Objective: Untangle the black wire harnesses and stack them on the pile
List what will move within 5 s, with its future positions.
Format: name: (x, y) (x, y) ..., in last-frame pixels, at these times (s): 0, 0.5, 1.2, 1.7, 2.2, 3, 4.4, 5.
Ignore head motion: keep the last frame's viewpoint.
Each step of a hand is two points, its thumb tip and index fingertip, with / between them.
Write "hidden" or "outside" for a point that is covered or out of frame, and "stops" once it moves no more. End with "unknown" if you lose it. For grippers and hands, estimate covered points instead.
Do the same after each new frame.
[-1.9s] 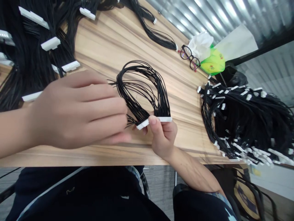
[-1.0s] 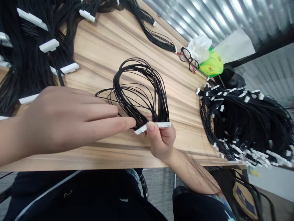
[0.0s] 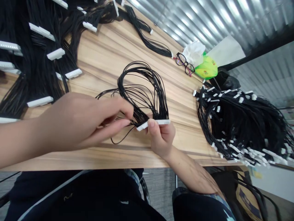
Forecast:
black wire harness with white connectors: (142, 98) (138, 101) (132, 104) (132, 101) (138, 100) (138, 101) (128, 117) (128, 122)
left hand: (125, 124)/(123, 120) (124, 119)/(128, 116) (124, 118)/(121, 113) (109, 111)/(127, 115) (109, 127)/(128, 123) (116, 182)/(96, 167) (130, 111)/(129, 114) (129, 112)/(138, 123)
right hand: (147, 122)/(142, 133) (143, 127)/(142, 138) (135, 132)/(136, 144) (136, 132)/(139, 146) (144, 127)/(141, 139) (149, 119)/(141, 133) (128, 137)/(132, 149) (126, 140)/(136, 150)

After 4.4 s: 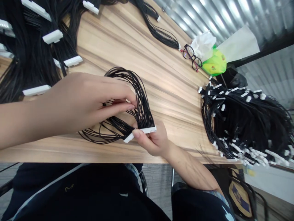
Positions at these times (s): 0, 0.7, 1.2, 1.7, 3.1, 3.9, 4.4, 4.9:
black wire harness with white connectors: (131, 110) (130, 116) (131, 112) (145, 94) (143, 92) (124, 116) (124, 118) (142, 98)
left hand: (133, 104)/(132, 107) (133, 105)/(142, 118) (133, 111)/(140, 120) (134, 116)/(134, 117) (124, 152)/(96, 141) (124, 101)/(130, 98) (127, 102)/(139, 111) (116, 107)/(127, 115)
right hand: (130, 132)/(134, 144) (128, 135)/(137, 145) (130, 135)/(138, 146) (150, 123)/(146, 135) (149, 114)/(143, 126) (134, 135)/(141, 149) (133, 134)/(137, 149) (147, 119)/(138, 131)

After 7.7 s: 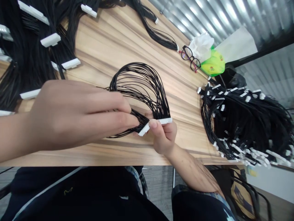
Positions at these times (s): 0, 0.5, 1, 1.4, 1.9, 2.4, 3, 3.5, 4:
black wire harness with white connectors: (140, 98) (140, 100) (139, 99) (135, 99) (141, 96) (126, 111) (124, 118) stops
right hand: (149, 122)/(141, 135) (147, 123)/(140, 134) (147, 122)/(141, 134) (139, 122)/(137, 137) (149, 115)/(140, 129) (138, 127)/(138, 141) (134, 129)/(132, 144) (134, 130)/(132, 147) (133, 130)/(134, 146)

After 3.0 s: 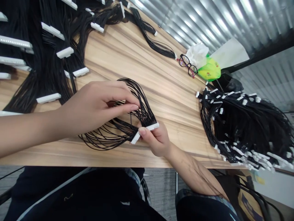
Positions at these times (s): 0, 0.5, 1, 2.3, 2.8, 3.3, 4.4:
black wire harness with white connectors: (128, 120) (128, 121) (129, 121) (143, 104) (141, 104) (142, 102) (143, 100)
left hand: (137, 106)/(138, 110) (140, 111)/(144, 117) (139, 111)/(140, 116) unknown
right hand: (138, 129)/(135, 144) (138, 131)/(136, 147) (136, 130)/(137, 147) (150, 122)/(139, 135) (151, 124)/(138, 137) (149, 122)/(142, 135) (153, 117)/(144, 133)

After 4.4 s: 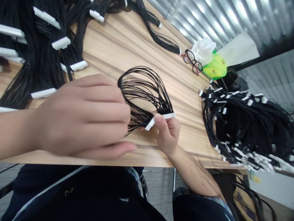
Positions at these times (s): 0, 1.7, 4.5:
left hand: (131, 144)/(105, 135) (127, 121)/(133, 115) (113, 115)/(135, 119)
right hand: (154, 116)/(145, 132) (149, 128)/(143, 137) (152, 125)/(144, 133)

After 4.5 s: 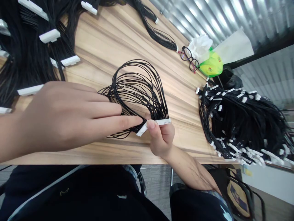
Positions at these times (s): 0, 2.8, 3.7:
black wire harness with white connectors: (138, 97) (126, 99) (128, 99)
right hand: (148, 123)/(140, 131) (149, 113)/(140, 129) (138, 120)/(138, 135)

